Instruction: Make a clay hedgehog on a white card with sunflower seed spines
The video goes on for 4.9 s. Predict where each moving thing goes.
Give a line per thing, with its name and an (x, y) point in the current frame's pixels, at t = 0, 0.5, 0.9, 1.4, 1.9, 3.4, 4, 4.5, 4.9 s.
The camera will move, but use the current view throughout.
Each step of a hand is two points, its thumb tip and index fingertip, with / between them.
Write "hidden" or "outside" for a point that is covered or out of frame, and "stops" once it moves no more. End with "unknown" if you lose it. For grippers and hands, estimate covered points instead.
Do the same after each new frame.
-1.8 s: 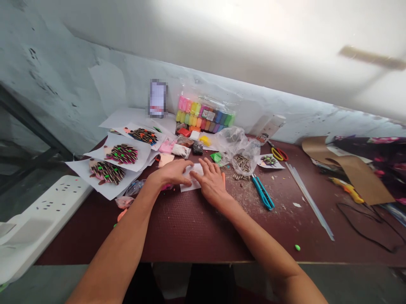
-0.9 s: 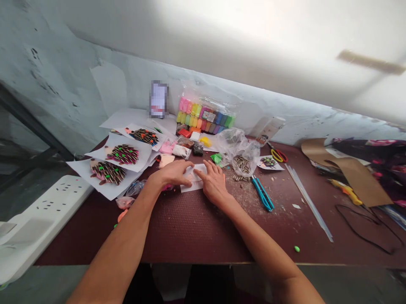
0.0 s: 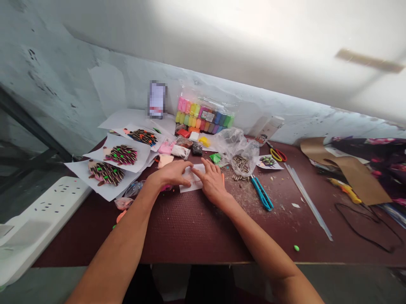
right hand: (199, 176)/(190, 170) (207, 179)/(197, 170) (204, 178)/(194, 171) (202, 177)/(193, 170) (200, 177)/(191, 170) (215, 180)/(203, 171) (209, 177)/(198, 170) (207, 176)/(196, 170) (208, 182)/(194, 178)

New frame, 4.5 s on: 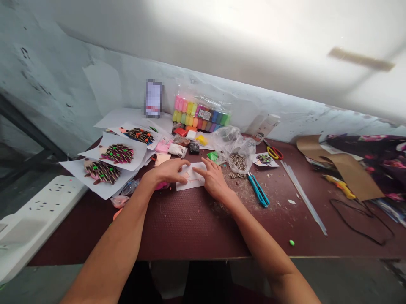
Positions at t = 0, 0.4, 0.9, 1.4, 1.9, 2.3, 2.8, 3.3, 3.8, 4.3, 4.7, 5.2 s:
left hand: (184, 181)/(189, 166) (179, 177)/(189, 166) (178, 170)/(187, 165) (180, 162)/(186, 161) (190, 157)/(193, 156) (202, 169)/(207, 159) (206, 169)/(209, 165) (202, 165)/(197, 172) (184, 156)/(191, 154) (184, 163)/(188, 164) (190, 180)/(193, 166) (189, 182)/(192, 168)
right hand: (204, 174)/(193, 168) (205, 179)/(191, 176) (205, 180)/(191, 177) (201, 180)/(189, 177) (209, 168)/(204, 166) (198, 172)/(194, 168) (200, 170)/(198, 168) (206, 167)/(205, 171) (202, 173)/(202, 174) (202, 176)/(199, 178) (206, 178)/(198, 176) (207, 178)/(201, 179)

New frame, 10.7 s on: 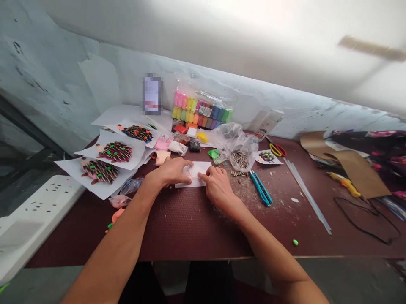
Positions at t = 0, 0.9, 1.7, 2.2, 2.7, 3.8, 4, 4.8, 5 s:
left hand: (189, 180)/(192, 165) (204, 172)/(211, 161) (187, 153)/(192, 152) (182, 157)/(187, 161) (180, 164)/(186, 161) (185, 180)/(189, 164) stops
right hand: (205, 178)/(199, 177) (199, 171)/(198, 172) (200, 171)/(198, 172) (195, 172)/(194, 174) (200, 176)/(194, 174) (198, 178)/(189, 176) (200, 178)/(189, 175) (202, 177)/(194, 173) (201, 178)/(193, 174)

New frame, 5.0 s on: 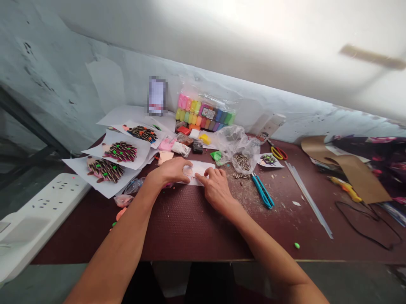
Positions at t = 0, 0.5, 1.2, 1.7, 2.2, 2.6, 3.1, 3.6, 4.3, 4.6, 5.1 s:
left hand: (187, 181)/(191, 166) (187, 181)/(191, 166) (187, 181)/(191, 165) (187, 180)/(191, 166) (187, 181)/(191, 165) (187, 180)/(191, 166) (180, 167)/(185, 161) (189, 179)/(193, 165) stops
right hand: (204, 180)/(195, 175) (204, 182)/(198, 179) (202, 182)/(191, 176) (202, 179)/(191, 174) (200, 182)/(189, 177) (202, 178)/(192, 174) (205, 179)/(197, 177) (209, 178)/(200, 177) (213, 178)/(203, 174) (214, 180)/(205, 176) (217, 180)/(208, 175)

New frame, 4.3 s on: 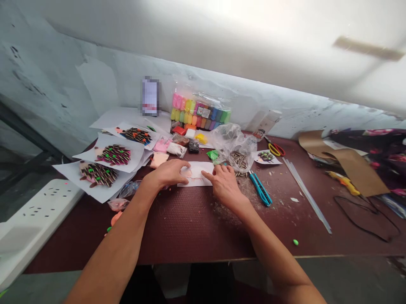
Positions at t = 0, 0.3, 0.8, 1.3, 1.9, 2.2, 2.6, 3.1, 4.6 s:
right hand: (210, 178)/(201, 174) (211, 180)/(202, 176) (214, 179)/(205, 175) (211, 177)/(204, 174) (203, 181)/(196, 176) (203, 180)/(196, 177) (199, 183)/(190, 178) (202, 176)/(193, 174) (203, 174)/(192, 172)

